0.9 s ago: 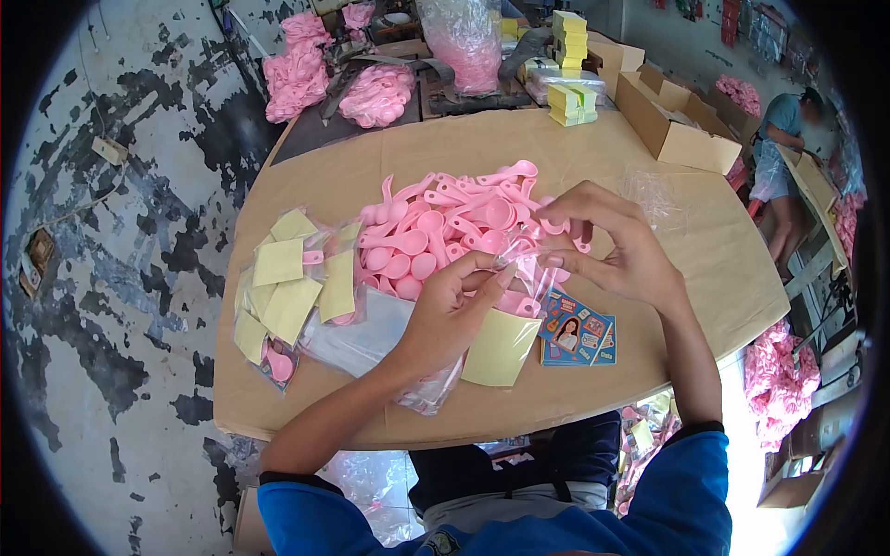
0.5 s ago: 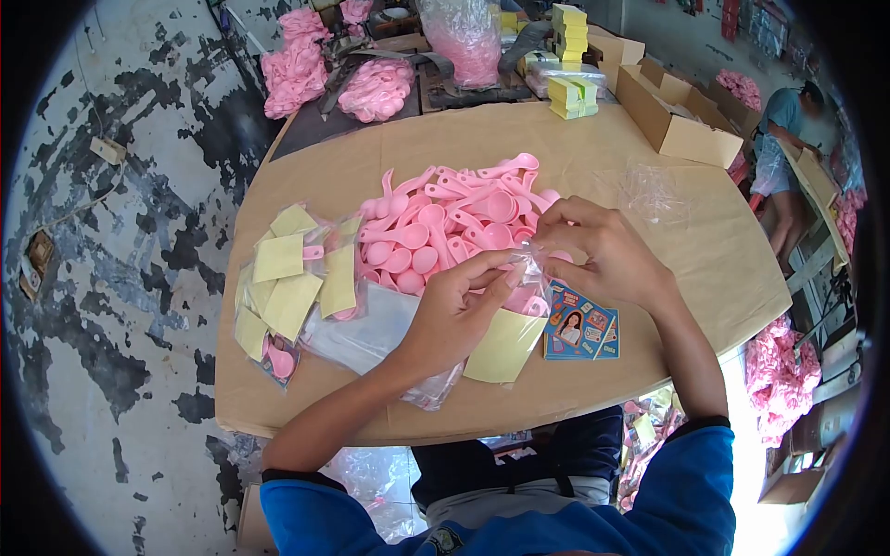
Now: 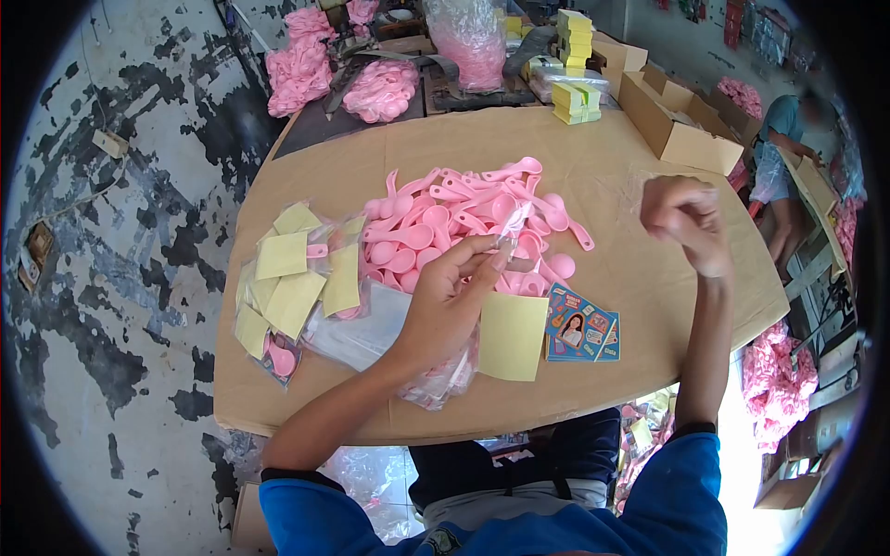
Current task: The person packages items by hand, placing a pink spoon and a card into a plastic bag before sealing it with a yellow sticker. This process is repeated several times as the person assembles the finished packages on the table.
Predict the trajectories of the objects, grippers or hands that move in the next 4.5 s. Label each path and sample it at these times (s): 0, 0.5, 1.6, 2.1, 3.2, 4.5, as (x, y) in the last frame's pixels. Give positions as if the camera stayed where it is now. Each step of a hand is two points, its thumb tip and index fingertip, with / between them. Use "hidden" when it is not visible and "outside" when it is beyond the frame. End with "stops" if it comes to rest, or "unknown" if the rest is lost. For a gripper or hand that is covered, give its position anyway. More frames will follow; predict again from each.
clear plastic bag with pink spoon and yellow-backed card: (512, 320) (517, 310) (513, 307) (515, 307) (394, 266) (498, 290)
left hand: (501, 260)/(511, 247) (502, 251)/(513, 252) (509, 266)/(515, 252) (510, 267)/(519, 252) (383, 222)/(393, 209) (475, 252)/(489, 237)
right hand: (657, 221)/(647, 226) (571, 251)/(556, 230) (534, 269)/(521, 259) (533, 272)/(525, 258) (438, 253)/(435, 216) (518, 241)/(504, 233)

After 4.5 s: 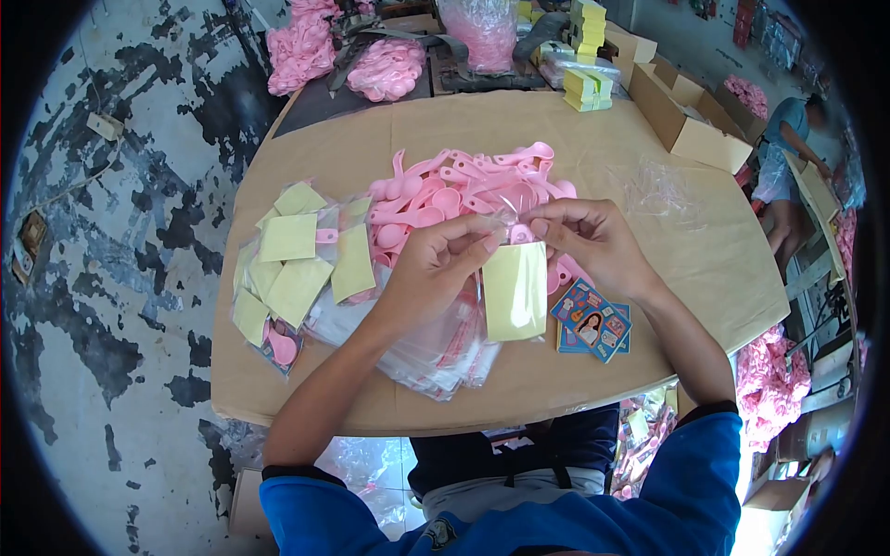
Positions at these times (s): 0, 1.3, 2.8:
clear plastic bag with pink spoon and yellow-backed card: (515, 279) (518, 298) (294, 290)
left hand: (494, 239)/(507, 223) (495, 269)/(481, 269) (254, 249)/(230, 212)
right hand: (537, 229)/(521, 220) (573, 259)/(551, 265) (499, 316)/(478, 310)

